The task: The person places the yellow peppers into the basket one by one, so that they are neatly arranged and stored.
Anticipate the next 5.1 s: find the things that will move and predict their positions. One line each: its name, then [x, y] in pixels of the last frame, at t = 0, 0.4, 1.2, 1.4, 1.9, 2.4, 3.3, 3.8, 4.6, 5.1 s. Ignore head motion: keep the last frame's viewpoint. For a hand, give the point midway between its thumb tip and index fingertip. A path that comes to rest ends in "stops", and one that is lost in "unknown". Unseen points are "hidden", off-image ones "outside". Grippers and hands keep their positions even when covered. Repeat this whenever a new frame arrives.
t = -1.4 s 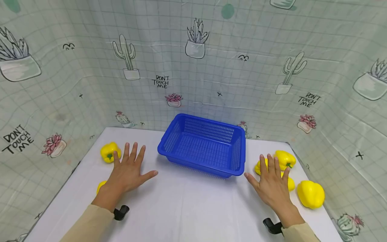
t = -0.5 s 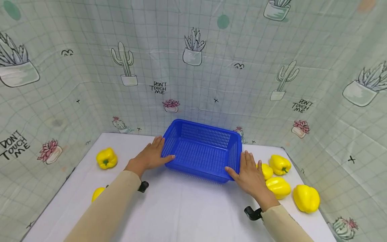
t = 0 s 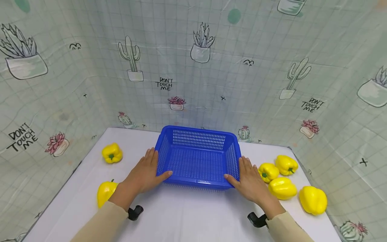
blue plastic basket: [197, 159] [193, 169] [194, 168] [194, 168] stops
left hand: [166, 160] [159, 174] stops
right hand: [234, 165] [232, 174] stops

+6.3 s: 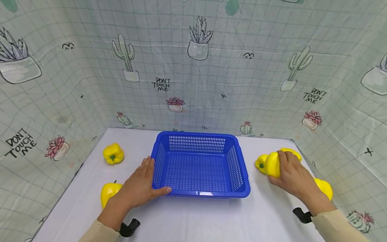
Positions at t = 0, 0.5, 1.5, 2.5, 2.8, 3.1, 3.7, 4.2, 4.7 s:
yellow bell pepper: [273, 165] [245, 146] [187, 142] [173, 155] [172, 155] [172, 155] [172, 155] [176, 155] [176, 155]
right hand: [274, 163] [246, 147] [188, 143] [175, 155] [174, 155] [175, 155] [175, 155] [181, 148] [202, 141]

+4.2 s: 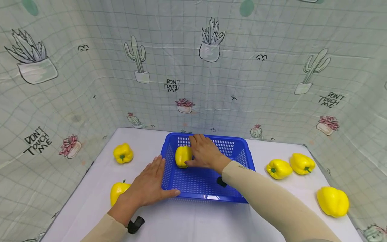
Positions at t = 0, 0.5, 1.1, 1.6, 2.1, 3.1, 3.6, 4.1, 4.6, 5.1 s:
yellow bell pepper: [333, 202] [333, 202] [333, 202] [333, 202] [333, 202] [330, 199] [326, 198] [325, 196] [324, 192] [314, 184]
right hand: [190, 150] [211, 144] [275, 152] [318, 179] [324, 191] [329, 197] [325, 197] [323, 196] [319, 192] [310, 184]

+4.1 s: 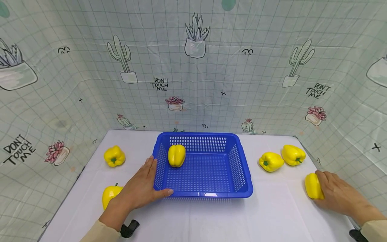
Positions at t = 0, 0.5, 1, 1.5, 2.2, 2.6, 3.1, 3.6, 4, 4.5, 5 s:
yellow bell pepper: [313, 186] [311, 182] [302, 175] [291, 166] [266, 152] [245, 143] [212, 139] [197, 151] [195, 155] stops
right hand: [314, 186] [310, 182] [301, 175] [290, 166] [268, 152] [247, 143] [214, 140] [199, 151] [198, 155] stops

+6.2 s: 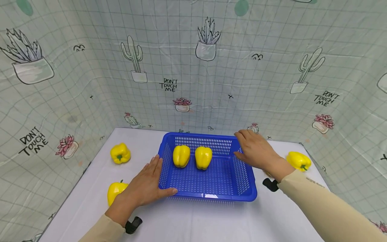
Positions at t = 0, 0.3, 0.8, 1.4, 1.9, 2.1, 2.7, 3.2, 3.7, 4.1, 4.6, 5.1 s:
yellow bell pepper: [272, 166] [272, 166] [272, 166] [274, 166] [274, 166] [275, 166] [276, 169] [271, 169] [270, 168] [268, 168] [266, 163] [263, 159]
right hand: [236, 144] [261, 150] [277, 167] [274, 168] [273, 167] [275, 166] [279, 167] [271, 169] [268, 169] [266, 168] [266, 164] [263, 160]

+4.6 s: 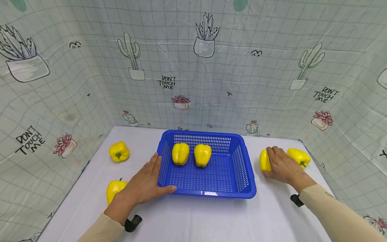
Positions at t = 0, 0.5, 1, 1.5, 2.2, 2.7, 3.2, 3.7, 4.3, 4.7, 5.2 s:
yellow bell pepper: [265, 161] [262, 157] [257, 146] [237, 141] [225, 153] [223, 157] stops
right hand: [265, 161] [263, 157] [258, 147] [238, 143] [225, 153] [223, 157] [224, 158] [223, 158] [226, 150] [235, 143] [270, 140]

